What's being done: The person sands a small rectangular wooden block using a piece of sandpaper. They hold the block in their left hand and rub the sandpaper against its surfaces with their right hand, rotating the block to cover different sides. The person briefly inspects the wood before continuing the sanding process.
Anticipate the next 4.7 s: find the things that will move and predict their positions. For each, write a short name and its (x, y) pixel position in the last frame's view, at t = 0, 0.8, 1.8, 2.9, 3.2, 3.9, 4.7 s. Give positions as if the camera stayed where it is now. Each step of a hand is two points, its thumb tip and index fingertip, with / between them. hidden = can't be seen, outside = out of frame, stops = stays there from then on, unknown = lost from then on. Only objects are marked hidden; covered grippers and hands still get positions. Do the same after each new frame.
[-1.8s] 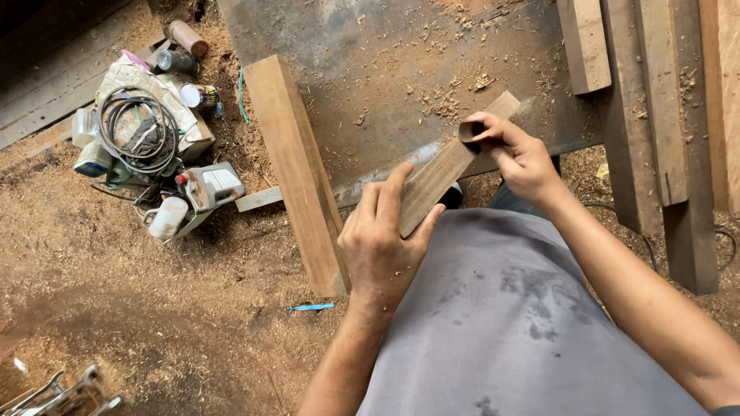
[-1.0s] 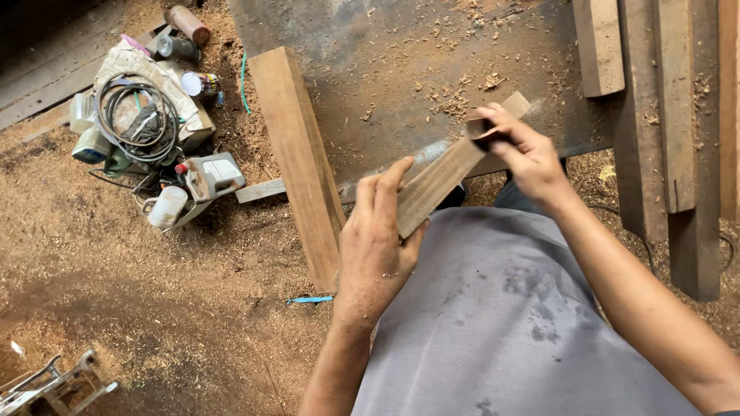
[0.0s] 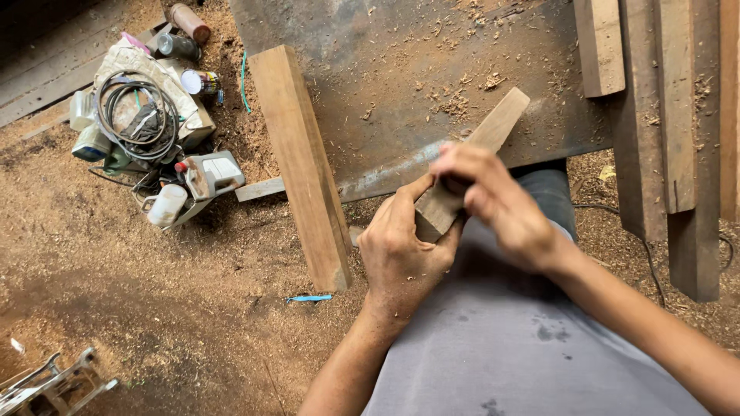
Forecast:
tapered wooden block: (467, 169) (469, 170) (467, 176) (459, 199) (464, 193) (487, 164) (492, 156)
curled piece of brown sandpaper: (453, 180) (446, 200) (481, 143) (464, 190) (500, 148) (491, 167) (489, 177)
left hand: (462, 211)/(430, 175) (462, 215)/(431, 182) (470, 213)/(433, 179) (466, 230)/(430, 198) (470, 231)/(435, 197) (496, 198)/(452, 169) (501, 189)/(464, 159)
right hand: (476, 200)/(443, 173) (477, 211)/(455, 192) (479, 138)/(465, 126) (474, 195)/(457, 174) (502, 127)/(494, 123) (488, 162)/(490, 151) (511, 180)/(498, 163)

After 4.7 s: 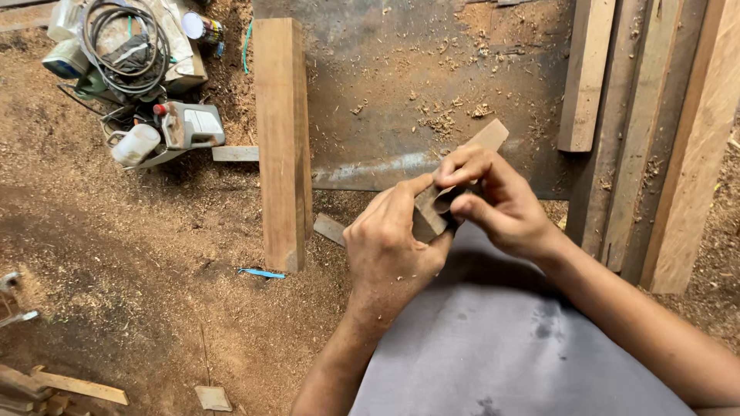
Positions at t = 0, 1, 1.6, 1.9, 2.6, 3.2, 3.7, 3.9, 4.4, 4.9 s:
tapered wooden block: (454, 184) (463, 180) (454, 174) (448, 179) (430, 178) (450, 182) (458, 175) (456, 181) (430, 210) (402, 204)
curled piece of brown sandpaper: (449, 202) (480, 154) (457, 155) (443, 159) (396, 182) (469, 160) (463, 159) (462, 159) (442, 191) (405, 185)
left hand: (456, 215)/(429, 180) (459, 214)/(427, 176) (454, 205)/(419, 174) (450, 206)/(408, 177) (407, 209)/(370, 177) (436, 213)/(403, 178) (444, 207)/(409, 176) (441, 211)/(407, 180) (425, 231)/(403, 198) (387, 235)/(359, 203)
right hand: (466, 209)/(459, 192) (481, 149)/(470, 142) (461, 156)/(449, 147) (450, 159)/(433, 150) (414, 195)/(394, 165) (472, 163)/(459, 144) (470, 167)/(457, 146) (472, 166)/(453, 145) (446, 201)/(435, 173) (406, 193)/(398, 161)

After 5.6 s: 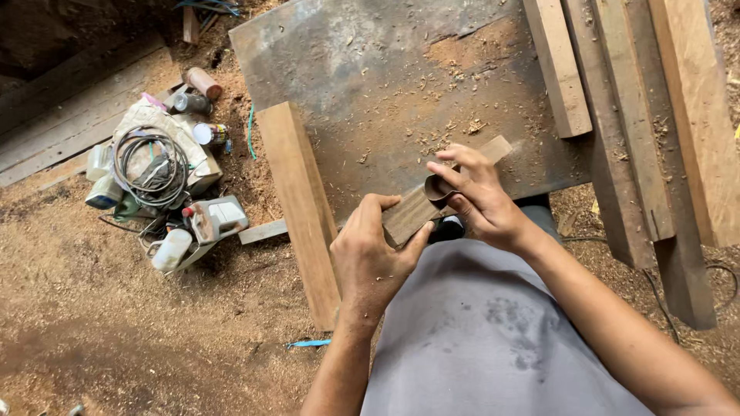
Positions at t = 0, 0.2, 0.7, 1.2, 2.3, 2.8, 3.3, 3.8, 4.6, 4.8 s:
tapered wooden block: (437, 195) (437, 195) (437, 193) (435, 195) (438, 187) (437, 184) (417, 179) (421, 180) (411, 186) (417, 181)
curled piece of brown sandpaper: (439, 188) (441, 190) (429, 202) (431, 188) (451, 191) (480, 153) (462, 165) (445, 177) (440, 173) (400, 214)
left hand: (430, 225)/(394, 203) (432, 225)/(396, 205) (429, 224)/(393, 204) (431, 228)/(395, 208) (420, 224)/(383, 181) (427, 221)/(391, 176) (366, 193)/(358, 160) (370, 197)/(369, 169) (362, 197)/(366, 174) (362, 193)/(364, 171)
right hand: (447, 199)/(431, 167) (448, 202)/(435, 170) (446, 212)/(425, 186) (450, 205)/(434, 192) (455, 202)/(446, 193) (494, 153)/(494, 150) (463, 175)/(466, 176) (455, 195)/(448, 188) (445, 180)/(436, 174) (441, 227)/(422, 220)

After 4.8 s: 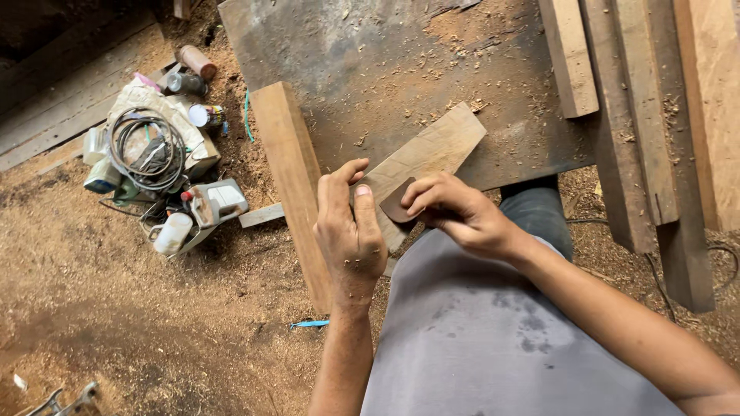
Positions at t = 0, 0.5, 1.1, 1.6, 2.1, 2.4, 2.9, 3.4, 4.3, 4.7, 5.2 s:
tapered wooden block: (419, 171) (419, 165) (418, 180) (415, 187) (416, 182) (418, 171) (410, 179) (421, 173) (445, 155) (460, 158) (456, 154)
curled piece of brown sandpaper: (401, 202) (401, 199) (394, 218) (422, 180) (437, 156) (405, 191) (435, 166) (438, 171) (454, 162) (470, 148) (472, 160)
left hand: (359, 185)/(362, 161) (357, 184)/(363, 161) (349, 196)/(358, 178) (353, 193)/(362, 174) (349, 180)/(357, 160) (358, 178)/(366, 158) (351, 183)/(352, 165) (376, 180)/(379, 167) (460, 205)/(403, 125) (466, 216)/(461, 134) (466, 160)/(424, 114)
right hand: (445, 215)/(425, 209) (427, 214)/(418, 206) (434, 235)/(420, 230) (440, 187)/(426, 182) (438, 167)/(439, 161) (427, 204)/(419, 198) (442, 183)/(434, 179) (434, 161)/(426, 157) (469, 155)/(461, 149) (478, 151)/(473, 146) (479, 178)/(459, 139)

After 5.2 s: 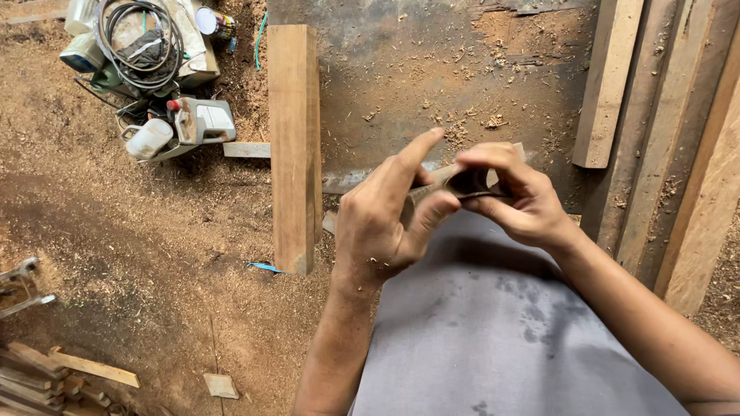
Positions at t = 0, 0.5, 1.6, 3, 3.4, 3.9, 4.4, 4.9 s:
tapered wooden block: (451, 185) (456, 185) (442, 181) (431, 186) (438, 182) (449, 187) (452, 184) (456, 188)
curled piece of brown sandpaper: (467, 184) (450, 204) (434, 185) (456, 178) (472, 165) (463, 175) (443, 188) (449, 178)
left hand: (458, 196)/(433, 130) (412, 169)/(419, 154) (381, 160)/(393, 146) (383, 147)/(399, 140) (385, 148)/(403, 143) (409, 155)/(423, 152) (402, 166)/(411, 166) (398, 167)/(409, 170)
right hand: (468, 204)/(462, 159) (464, 214)/(460, 200) (450, 204)/(440, 177) (462, 186)/(454, 175) (476, 169)/(467, 154) (466, 187)/(451, 154) (450, 207)/(432, 162) (447, 199)/(428, 161)

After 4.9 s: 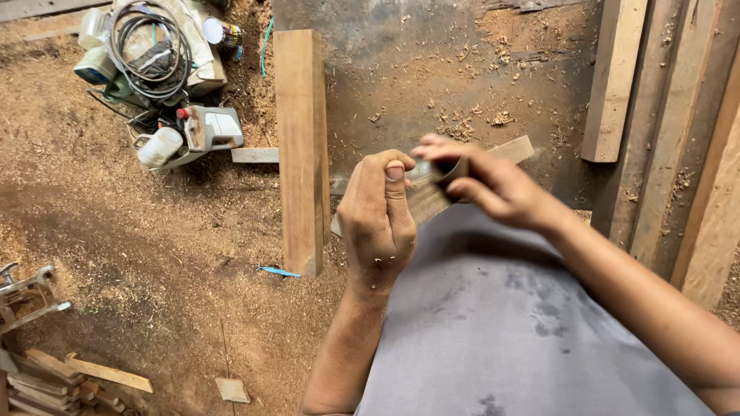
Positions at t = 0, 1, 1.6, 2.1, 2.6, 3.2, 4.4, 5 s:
tapered wooden block: (456, 181) (427, 189) (531, 142) (539, 139) (531, 144) (446, 216) (397, 240) (393, 237)
curled piece of brown sandpaper: (449, 172) (421, 191) (439, 157) (476, 152) (532, 173) (360, 315) (433, 293) (438, 265)
left hand: (397, 163)/(407, 166) (397, 225)/(363, 179) (411, 169)/(414, 141) (456, 167)/(472, 125) (465, 161)/(483, 133) (393, 257)/(438, 168) (427, 276)/(382, 222) (422, 272)/(389, 211)
right hand: (447, 193)/(427, 156) (415, 208)/(407, 169) (451, 162)/(438, 136) (489, 168)/(477, 128) (530, 153)/(544, 123) (361, 288)/(355, 268) (459, 301)/(434, 287) (440, 260)/(423, 249)

